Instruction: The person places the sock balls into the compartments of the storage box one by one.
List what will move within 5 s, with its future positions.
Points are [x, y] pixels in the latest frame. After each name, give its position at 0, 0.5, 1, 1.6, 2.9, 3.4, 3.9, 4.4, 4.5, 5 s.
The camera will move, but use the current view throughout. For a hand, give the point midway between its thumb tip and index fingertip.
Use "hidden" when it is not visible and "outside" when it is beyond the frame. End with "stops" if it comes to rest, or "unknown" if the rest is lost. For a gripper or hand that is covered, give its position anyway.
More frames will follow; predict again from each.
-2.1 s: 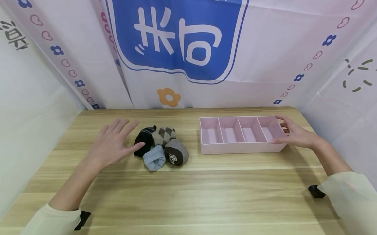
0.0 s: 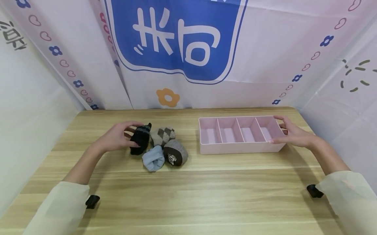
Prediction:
black sock ball with striped cuff: [140, 139] [145, 134] [152, 132] [164, 131] [192, 126] [210, 123] [230, 123] [245, 125] [247, 125] [255, 125]
left hand: [137, 136] [141, 130] [148, 128] [159, 126] [189, 121] [207, 118] [226, 118] [241, 119] [243, 120] [251, 120]

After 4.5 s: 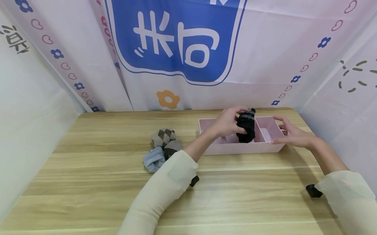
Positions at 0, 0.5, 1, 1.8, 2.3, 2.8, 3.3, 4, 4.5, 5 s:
black sock ball with striped cuff: [246, 126] [254, 126] [261, 127] [271, 124] [274, 129] [275, 130] [273, 132] [269, 131] stops
left hand: [242, 121] [250, 121] [257, 122] [266, 119] [269, 124] [266, 130] [266, 131] [262, 131] [242, 133] [207, 130]

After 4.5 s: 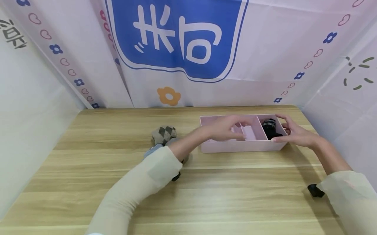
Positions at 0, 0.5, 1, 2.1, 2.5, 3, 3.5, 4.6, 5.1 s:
beige argyle sock ball: [164, 135] [164, 135] [164, 135] [164, 135] [164, 136] [164, 134] [162, 134] [162, 129] [168, 127]
left hand: [244, 131] [208, 128] [189, 134] [152, 130] [158, 132] [157, 134] [157, 133] [157, 127] [164, 125]

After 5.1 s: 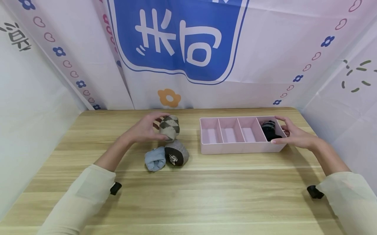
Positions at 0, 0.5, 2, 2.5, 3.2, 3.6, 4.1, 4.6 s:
beige argyle sock ball: [168, 127] [174, 126] [197, 123] [206, 123] [226, 122] [235, 122] [244, 123] [250, 125]
left hand: [164, 127] [170, 125] [191, 122] [201, 122] [221, 121] [230, 121] [240, 121] [247, 123]

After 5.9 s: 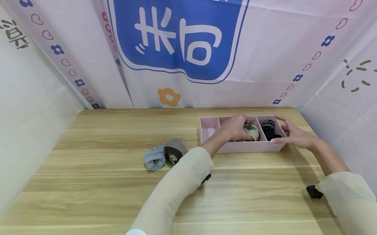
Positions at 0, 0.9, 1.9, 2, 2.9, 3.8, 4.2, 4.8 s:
left hand: [245, 131] [240, 132] [186, 126] [181, 129] [150, 158] [146, 157] [144, 154] [147, 150]

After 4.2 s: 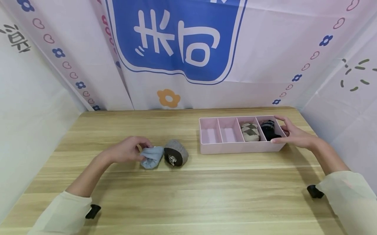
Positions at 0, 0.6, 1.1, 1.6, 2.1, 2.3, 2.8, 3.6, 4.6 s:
light blue sock ball: [152, 157] [155, 154] [166, 144] [177, 141] [187, 138] [193, 137] [208, 130] [229, 127] [230, 134]
left hand: [144, 155] [147, 151] [158, 143] [169, 139] [180, 135] [185, 134] [200, 127] [222, 124] [226, 134]

